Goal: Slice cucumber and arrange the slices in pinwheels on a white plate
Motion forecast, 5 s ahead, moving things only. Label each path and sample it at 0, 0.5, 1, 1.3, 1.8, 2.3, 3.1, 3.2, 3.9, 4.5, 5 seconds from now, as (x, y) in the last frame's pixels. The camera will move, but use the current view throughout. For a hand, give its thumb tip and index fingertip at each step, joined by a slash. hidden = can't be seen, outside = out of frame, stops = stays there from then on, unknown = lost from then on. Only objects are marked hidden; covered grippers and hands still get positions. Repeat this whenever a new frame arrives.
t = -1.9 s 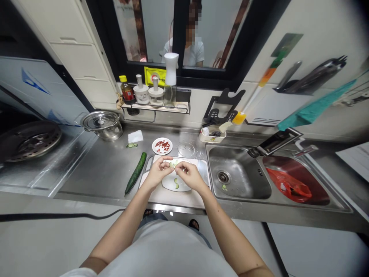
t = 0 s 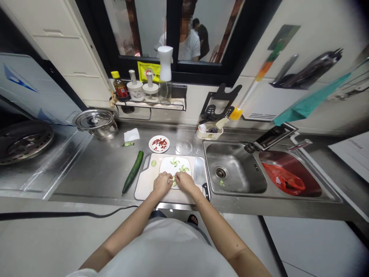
thin cucumber slice: (154, 163) (154, 163) (154, 163) (154, 163) (154, 163) (154, 163) (154, 163) (154, 163) (154, 162) (156, 163) (162, 164)
left hand: (171, 179)/(172, 179) (174, 184)/(175, 181) (174, 185)/(175, 183) (175, 184)/(175, 183) (175, 184)/(174, 184) (176, 183)/(174, 185) (157, 168)/(156, 164) (154, 166)/(152, 163) (154, 164)/(152, 164) (158, 162)/(155, 162) (165, 164)/(162, 163)
right hand: (177, 177)/(176, 179) (178, 177)/(177, 179) (179, 179)/(178, 180) (179, 178)/(178, 180) (179, 179)/(177, 180) (180, 179)/(178, 180) (181, 179)/(177, 179) (181, 179)/(178, 179) (179, 178)/(178, 179) (179, 174)/(177, 175) (166, 163)/(164, 164)

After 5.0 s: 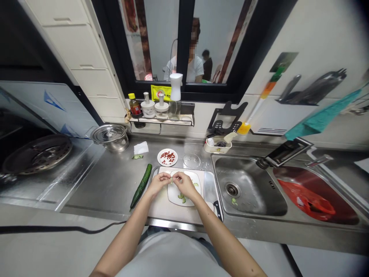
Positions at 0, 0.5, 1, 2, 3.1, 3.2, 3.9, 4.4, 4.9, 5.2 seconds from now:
left hand: (174, 179)/(171, 178) (170, 174)/(171, 177) (175, 178)/(174, 172) (176, 178)/(174, 169) (173, 180)/(175, 176) (172, 180)/(175, 177) (171, 181)/(175, 179) stops
right hand: (174, 178)/(172, 179) (178, 177)/(176, 179) (178, 179)/(176, 180) (177, 178)/(176, 181) (178, 182)/(176, 185) (178, 183)/(176, 186) (177, 183)/(175, 184) (177, 183)/(175, 183) (178, 186)/(176, 187) (177, 186)/(176, 188)

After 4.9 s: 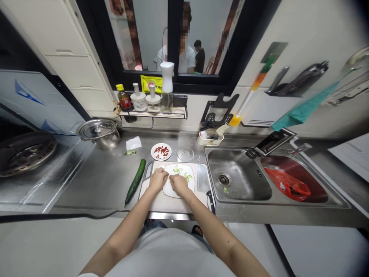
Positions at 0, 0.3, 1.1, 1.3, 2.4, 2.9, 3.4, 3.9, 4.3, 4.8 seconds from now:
thin cucumber slice: hidden hidden hidden hidden (156, 170) (156, 170) (165, 171) (172, 174) (175, 175) (175, 175)
left hand: (167, 176)/(169, 175) (167, 176)/(169, 175) (168, 176)/(168, 175) (168, 175)/(168, 175) (156, 173)/(154, 169) (156, 172)/(156, 170) (163, 171)/(162, 169) (174, 175)/(170, 169) (173, 171)/(175, 171) (177, 174)/(174, 166)
right hand: (172, 179)/(171, 180) (172, 179)/(171, 181) (172, 179)/(171, 180) (171, 179)/(170, 179) (183, 183)/(180, 183) (188, 186)/(185, 186) (185, 178)/(183, 179) (175, 173)/(173, 174) (178, 172)/(177, 173) (179, 177)/(177, 177)

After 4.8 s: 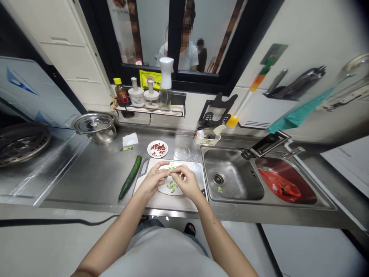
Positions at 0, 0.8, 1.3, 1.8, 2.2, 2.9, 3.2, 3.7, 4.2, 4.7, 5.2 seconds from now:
left hand: (172, 171)/(169, 163) (169, 171)/(167, 162) (166, 169)/(164, 167) (162, 173)/(162, 170) (161, 175)/(161, 173) (160, 174)/(162, 174) (160, 174)/(162, 175) (162, 176)/(164, 176) stops

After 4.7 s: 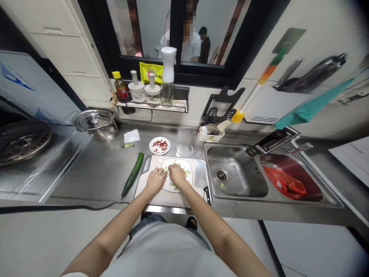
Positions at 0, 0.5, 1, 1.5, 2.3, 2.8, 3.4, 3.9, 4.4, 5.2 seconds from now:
left hand: (166, 176)/(166, 174) (166, 175)/(167, 173) (166, 176)/(167, 173) (167, 176)/(166, 176) (166, 177)/(167, 173) (167, 175)/(166, 174) (167, 173)/(166, 175) (159, 159)/(159, 157) (159, 152)/(159, 151) unknown
right hand: (171, 170)/(170, 170) (171, 171)/(169, 171) (171, 173)/(168, 172) (175, 174)/(173, 174) (171, 174)/(168, 174) (171, 174)/(168, 173) (173, 170)/(170, 170) (184, 177)/(180, 176) (188, 180)/(185, 178) (189, 178)/(186, 177)

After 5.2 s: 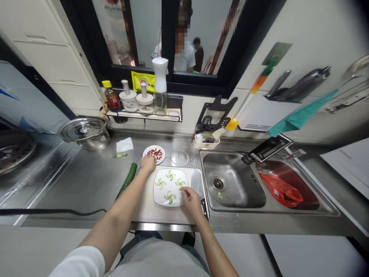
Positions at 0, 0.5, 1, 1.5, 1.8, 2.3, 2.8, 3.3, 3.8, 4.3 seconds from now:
small red chili piece: hidden (165, 166) (170, 173) stops
right hand: (184, 191)/(180, 189) (180, 175)/(177, 175) (173, 173)/(171, 174) stops

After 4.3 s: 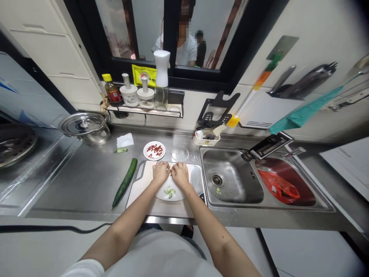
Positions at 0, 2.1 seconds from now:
left hand: (169, 168)/(168, 168) (156, 152)/(157, 151)
right hand: (173, 169)/(173, 170) (183, 187)/(179, 188)

